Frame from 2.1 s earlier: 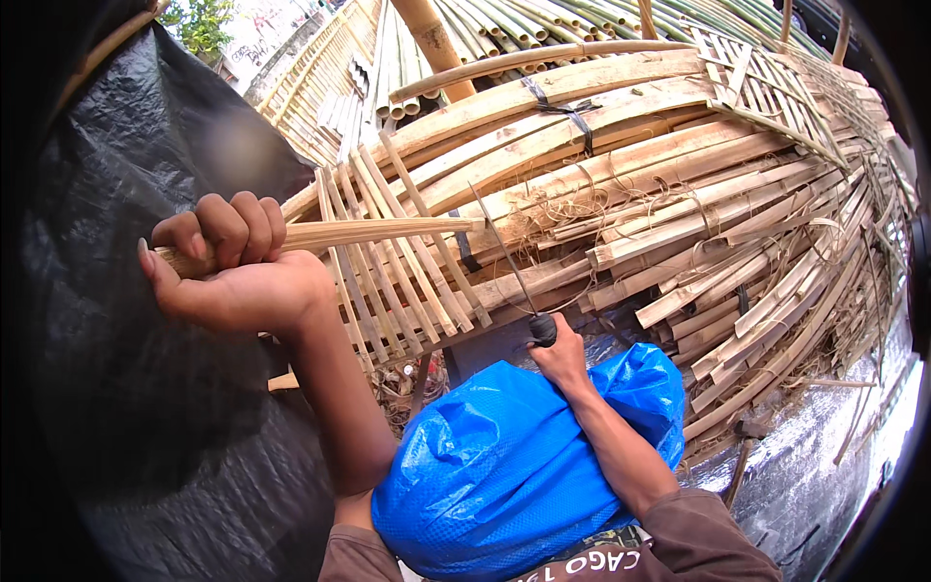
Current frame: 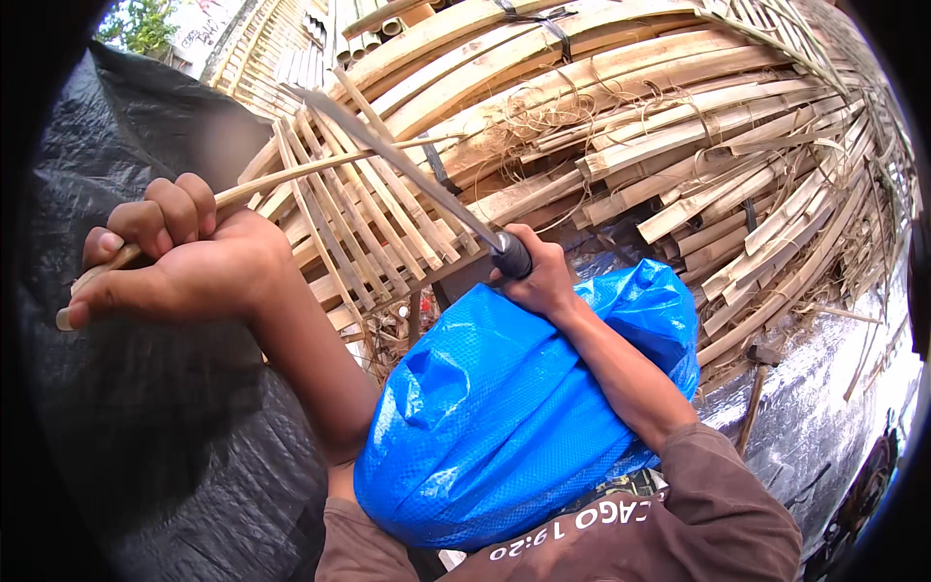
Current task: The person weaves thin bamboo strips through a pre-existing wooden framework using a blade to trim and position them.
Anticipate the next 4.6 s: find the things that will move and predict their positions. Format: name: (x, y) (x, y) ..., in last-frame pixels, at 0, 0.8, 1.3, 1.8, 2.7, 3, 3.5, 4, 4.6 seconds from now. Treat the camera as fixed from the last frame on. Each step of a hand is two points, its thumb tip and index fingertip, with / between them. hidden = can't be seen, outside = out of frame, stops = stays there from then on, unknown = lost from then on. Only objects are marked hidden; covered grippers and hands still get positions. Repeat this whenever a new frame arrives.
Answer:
flat bamboo strip: (276, 179) (248, 190) (245, 185) (254, 173) (264, 170) (267, 162) (270, 163) (269, 170) (261, 188)
black-handled machete: (433, 189) (461, 174) (461, 170) (492, 171) (481, 168) (485, 170) (454, 190) (479, 176) (472, 161)
left hand: (68, 325)/(128, 229) (73, 326)/(126, 235) (73, 326)/(128, 228) (76, 275)/(119, 222) (116, 224)/(130, 222) (114, 212)/(132, 217) (115, 212)/(131, 218) (132, 202)/(143, 216) (114, 205)/(166, 245)
right hand: (500, 265)/(509, 235) (502, 262)/(511, 235) (506, 259)/(513, 234) (516, 253)/(526, 233) (503, 257)/(513, 235) (504, 259)/(514, 236) (496, 267)/(506, 244) (506, 260)/(516, 238) (507, 258)/(516, 230)

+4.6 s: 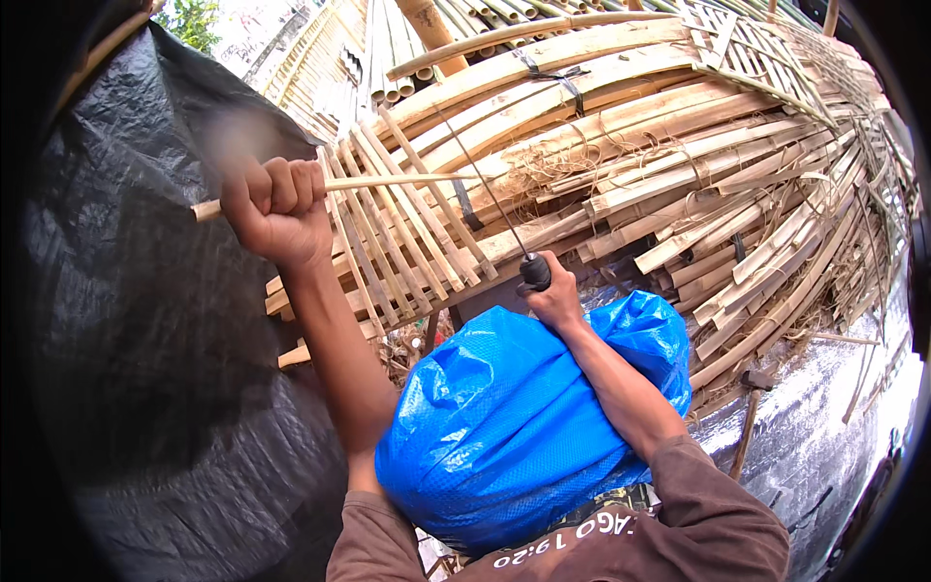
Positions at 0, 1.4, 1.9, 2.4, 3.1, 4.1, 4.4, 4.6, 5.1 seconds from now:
flat bamboo strip: (346, 183) (359, 182) (349, 184) (357, 191) (353, 183) (337, 184) (336, 190) stops
black-handled machete: (495, 201) (477, 210) (475, 212) (476, 206) (473, 209) (508, 208) (491, 210) (491, 206) (502, 206)
left hand: (225, 162)/(255, 210) (257, 187)/(269, 225) (242, 169)/(258, 217) (252, 180)/(267, 227) (247, 165)/(264, 216) (242, 162)/(254, 215) (238, 180)/(251, 220) (235, 185)/(246, 226) (243, 182)/(257, 223)

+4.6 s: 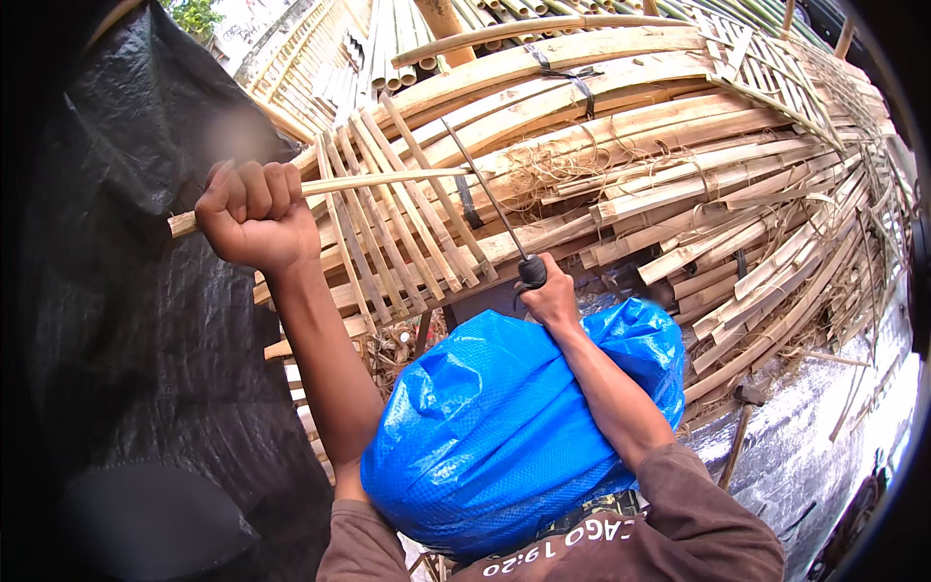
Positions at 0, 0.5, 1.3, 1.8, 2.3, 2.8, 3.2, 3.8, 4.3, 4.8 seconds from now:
flat bamboo strip: (326, 185) (331, 183) (334, 183) (341, 182) (363, 173) (374, 168) (371, 171) (374, 176) (375, 177) (387, 175)
black-handled machete: (493, 204) (505, 204) (483, 198) (516, 216) (511, 205) (492, 195) (495, 200) (471, 203) (495, 202) (521, 212)
left hand: (223, 171)/(234, 218) (232, 169)/(246, 215) (221, 178)/(241, 218) (234, 165)/(248, 211) (255, 169)/(265, 212) (270, 146)/(279, 202) (263, 152)/(275, 203) (269, 157)/(279, 208) (266, 174)/(276, 215) (278, 183)/(283, 222)

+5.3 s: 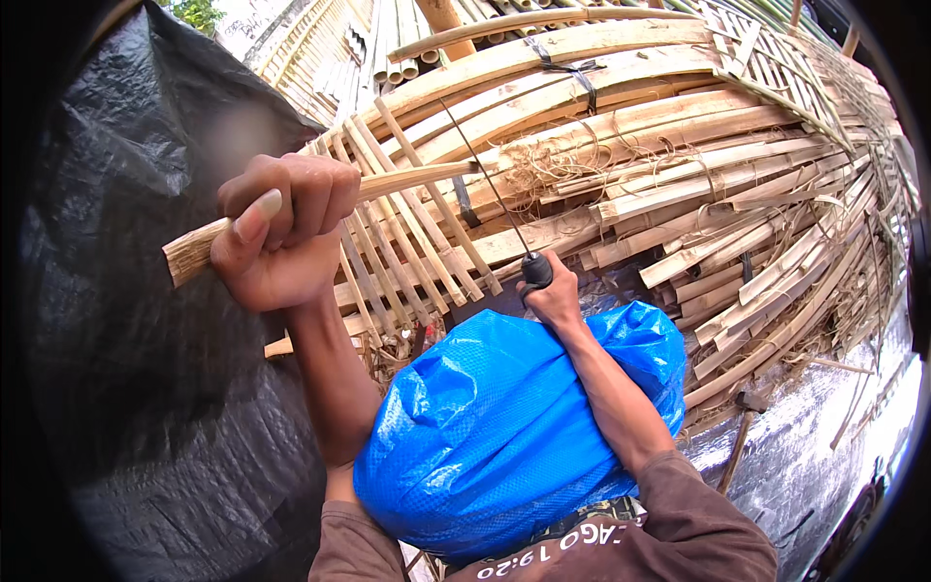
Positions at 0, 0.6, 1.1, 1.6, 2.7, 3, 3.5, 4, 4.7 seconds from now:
flat bamboo strip: (371, 186) (390, 184) (387, 183) (404, 187) (399, 210) (387, 210) (297, 171) (320, 126) (321, 140)
black-handled machete: (498, 196) (490, 198) (478, 197) (480, 193) (521, 205) (486, 196) (520, 189) (527, 188) (528, 187)
left hand: (244, 216)/(266, 243) (235, 214)/(278, 244) (254, 211)/(275, 243) (290, 278)/(279, 244) (264, 386)/(282, 309) (248, 376)/(276, 296) (182, 213)/(251, 170) (348, 124)/(331, 115) (359, 137)/(335, 128)
right hand: (521, 283)/(531, 266) (522, 288)/(533, 269) (523, 292)/(527, 270) (523, 288)/(529, 269) (531, 283)/(542, 266) (525, 287)/(530, 267) (541, 278)/(545, 262) stops

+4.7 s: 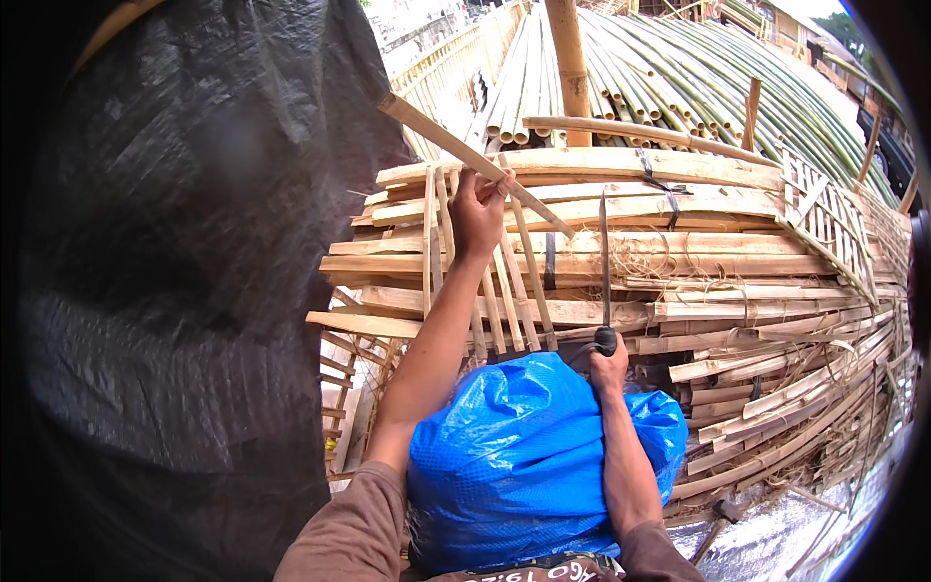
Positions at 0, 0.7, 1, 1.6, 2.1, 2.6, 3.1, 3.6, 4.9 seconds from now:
flat bamboo strip: (480, 164) (482, 171) (480, 176) (488, 157) (482, 161) (486, 183) (490, 176) (476, 179) (476, 176)
black-handled machete: (605, 274) (605, 269) (586, 172) (520, 180) (511, 201) (516, 216) (542, 243) (541, 253) (569, 295)
left hand: (511, 177)/(493, 160) (483, 167)/(488, 155) (461, 160)/(473, 159) (499, 168)/(502, 169) (480, 167)/(487, 174) (462, 170)/(474, 174) (460, 160)/(468, 158) (433, 156)/(447, 165) (434, 153)/(451, 158)
right hand: (594, 349)/(600, 338) (593, 345)/(602, 334) (569, 325)/(589, 303) (498, 356)/(532, 312) (510, 356)/(541, 313) (518, 351)/(545, 319) (555, 350)/(571, 332) (553, 343)/(566, 329) (566, 358)/(579, 350)

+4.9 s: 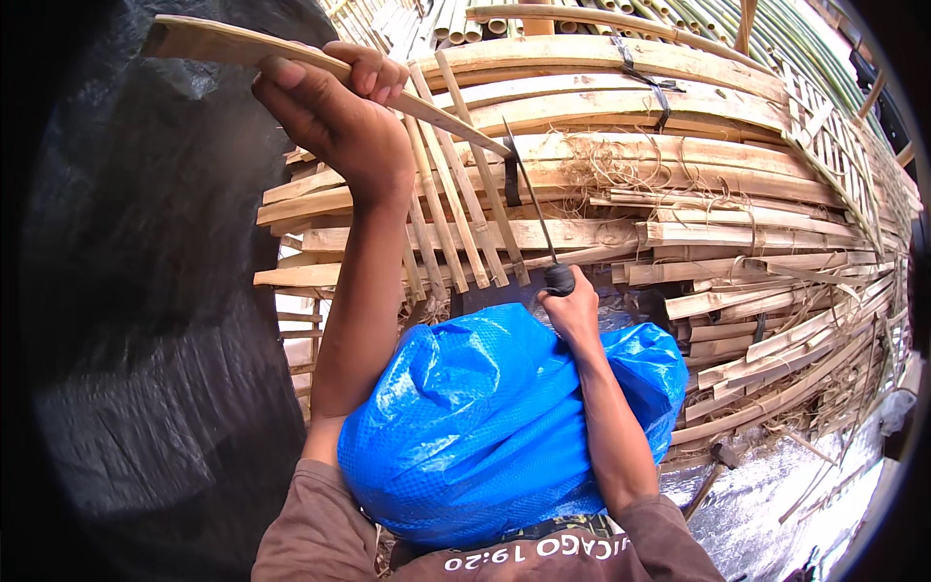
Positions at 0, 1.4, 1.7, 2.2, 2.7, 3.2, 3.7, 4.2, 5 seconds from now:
flat bamboo strip: (356, 80) (346, 196) (476, 271) (401, 301) (359, 301) (357, 297) (307, 315) (409, 229) (470, 153)
black-handled machete: (538, 214) (758, 460) (745, 497) (739, 486) (736, 479) hidden hidden hidden hidden
slatted bamboo frame: (436, 186) (436, 186) (436, 186) (436, 186) (436, 186) (436, 186) (399, 180) (288, 18) (405, 184)
left hand: (269, 68)/(319, 64) (353, 233)/(341, 215) (475, 305)/(463, 275) (461, 276)/(464, 269) (428, 282)/(429, 286) (427, 282)/(424, 287) (395, 290)/(384, 277) (422, 247)/(401, 231) (480, 165)/(460, 157)
right hand: (540, 292)/(555, 279) (734, 475)/(752, 472) (715, 511)/(729, 516) (710, 512)/(732, 511) (727, 472)/(744, 462) (578, 296)/(572, 249) (539, 236)/(543, 225) outside (478, 85)/(518, 98)

